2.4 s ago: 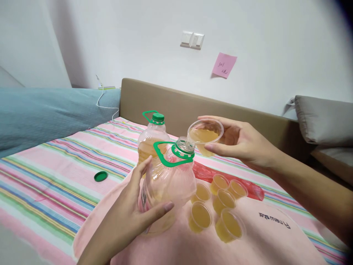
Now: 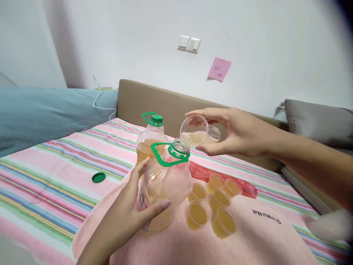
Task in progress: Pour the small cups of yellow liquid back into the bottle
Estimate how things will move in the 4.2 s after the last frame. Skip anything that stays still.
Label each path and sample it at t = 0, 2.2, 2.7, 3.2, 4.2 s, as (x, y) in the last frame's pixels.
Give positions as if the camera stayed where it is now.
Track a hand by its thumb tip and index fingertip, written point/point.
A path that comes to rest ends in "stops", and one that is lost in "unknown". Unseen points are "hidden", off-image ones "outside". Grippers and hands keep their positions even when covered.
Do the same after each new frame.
small clear plastic cup: (199, 132) hidden (226, 152) (257, 206) (244, 201)
large uncapped plastic bottle with green handle: (165, 187) (165, 188) (164, 186) (167, 180) (167, 180)
left hand: (167, 195)/(148, 161) (162, 195)/(147, 160) (155, 193)/(145, 161) (284, 250)/(270, 201) (241, 214)/(235, 186)

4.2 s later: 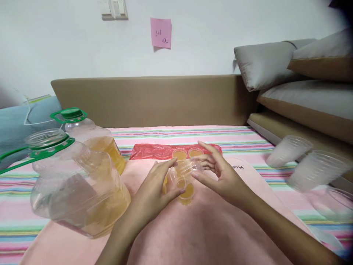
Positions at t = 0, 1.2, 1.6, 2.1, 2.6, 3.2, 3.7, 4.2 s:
small clear plastic cup: (184, 172) (190, 178) (190, 178) (187, 176) (185, 174) stops
left hand: (183, 186)/(177, 161) (187, 192)/(184, 159) (186, 191)/(184, 161) (184, 191)/(180, 159) (183, 190)/(181, 160) (184, 190)/(181, 159) (182, 189)/(179, 153) (183, 188)/(178, 152)
right hand: (193, 173)/(198, 141) (198, 179)/(196, 158) (198, 179)/(196, 158) (189, 177)/(207, 135) (189, 174)/(186, 153) (190, 174)/(201, 137) (190, 175)/(183, 158) (190, 177)/(192, 145)

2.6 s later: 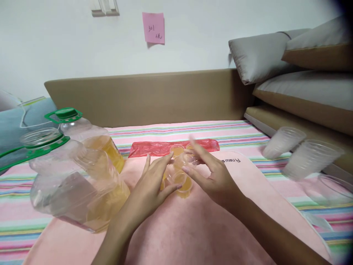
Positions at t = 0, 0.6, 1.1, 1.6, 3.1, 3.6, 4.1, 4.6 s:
small clear plastic cup: (181, 168) (179, 169) (178, 170) (179, 168) (179, 171) (180, 169) (183, 172) (193, 179)
left hand: (180, 184)/(177, 155) (180, 183)/(176, 154) (179, 183)/(174, 148) (180, 181)/(173, 147) (184, 182)/(176, 148) (185, 180)/(171, 146) (183, 180)/(176, 148) (173, 179)/(194, 158)
right hand: (184, 168)/(181, 148) (186, 168)/(195, 132) (185, 169)/(179, 153) (185, 170)/(186, 140) (211, 156)/(193, 134) (202, 163)/(193, 134) (184, 182)/(178, 152) (182, 185)/(188, 141)

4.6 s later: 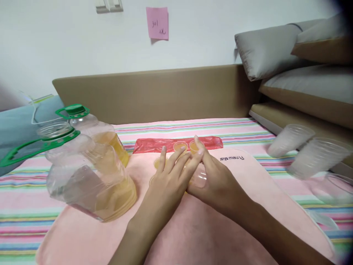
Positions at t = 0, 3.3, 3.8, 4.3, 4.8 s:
small clear plastic cup: (195, 148) (194, 150) (194, 147) (191, 133) (146, 126)
large uncapped plastic bottle with green handle: (87, 176) (87, 176) (87, 176) (87, 185) (85, 183)
right hand: (185, 179)/(192, 136) (193, 152)/(195, 143) (193, 147)/(196, 140) (191, 130)/(194, 123) (151, 119)/(154, 113)

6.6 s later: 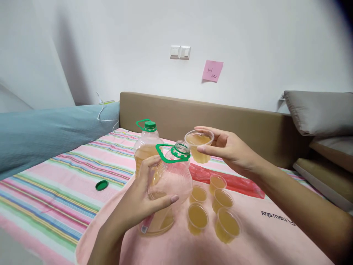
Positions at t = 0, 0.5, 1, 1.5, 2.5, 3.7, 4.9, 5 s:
small clear plastic cup: (200, 146) (197, 143) (196, 142) (194, 139) (193, 137) (191, 134) (184, 130) (183, 130)
left hand: (176, 193)/(162, 161) (174, 193)/(160, 160) (172, 194)/(159, 161) (172, 194)/(160, 161) (171, 193)/(158, 162) (171, 194)/(158, 163) (168, 192)/(158, 163) (168, 191)/(158, 163)
right hand: (196, 149)/(192, 132) (193, 149)/(189, 129) (192, 150)/(188, 127) (191, 152)/(183, 130) (188, 151)/(179, 127) (184, 148)/(174, 129) (186, 145)/(175, 133) (186, 144)/(175, 134)

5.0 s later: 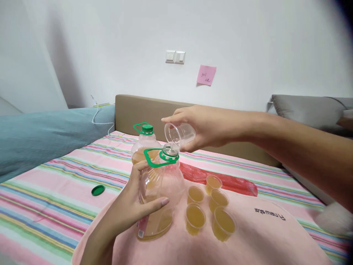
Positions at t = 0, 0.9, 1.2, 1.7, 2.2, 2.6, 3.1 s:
small clear plastic cup: (180, 134) (167, 137) (165, 135) (164, 137) (166, 132) stops
right hand: (183, 147)/(172, 138) (177, 139)/(156, 147) (174, 135)/(155, 150) (168, 140)/(155, 154) (172, 137)/(156, 146) (169, 138)/(151, 144) (169, 141)/(150, 149)

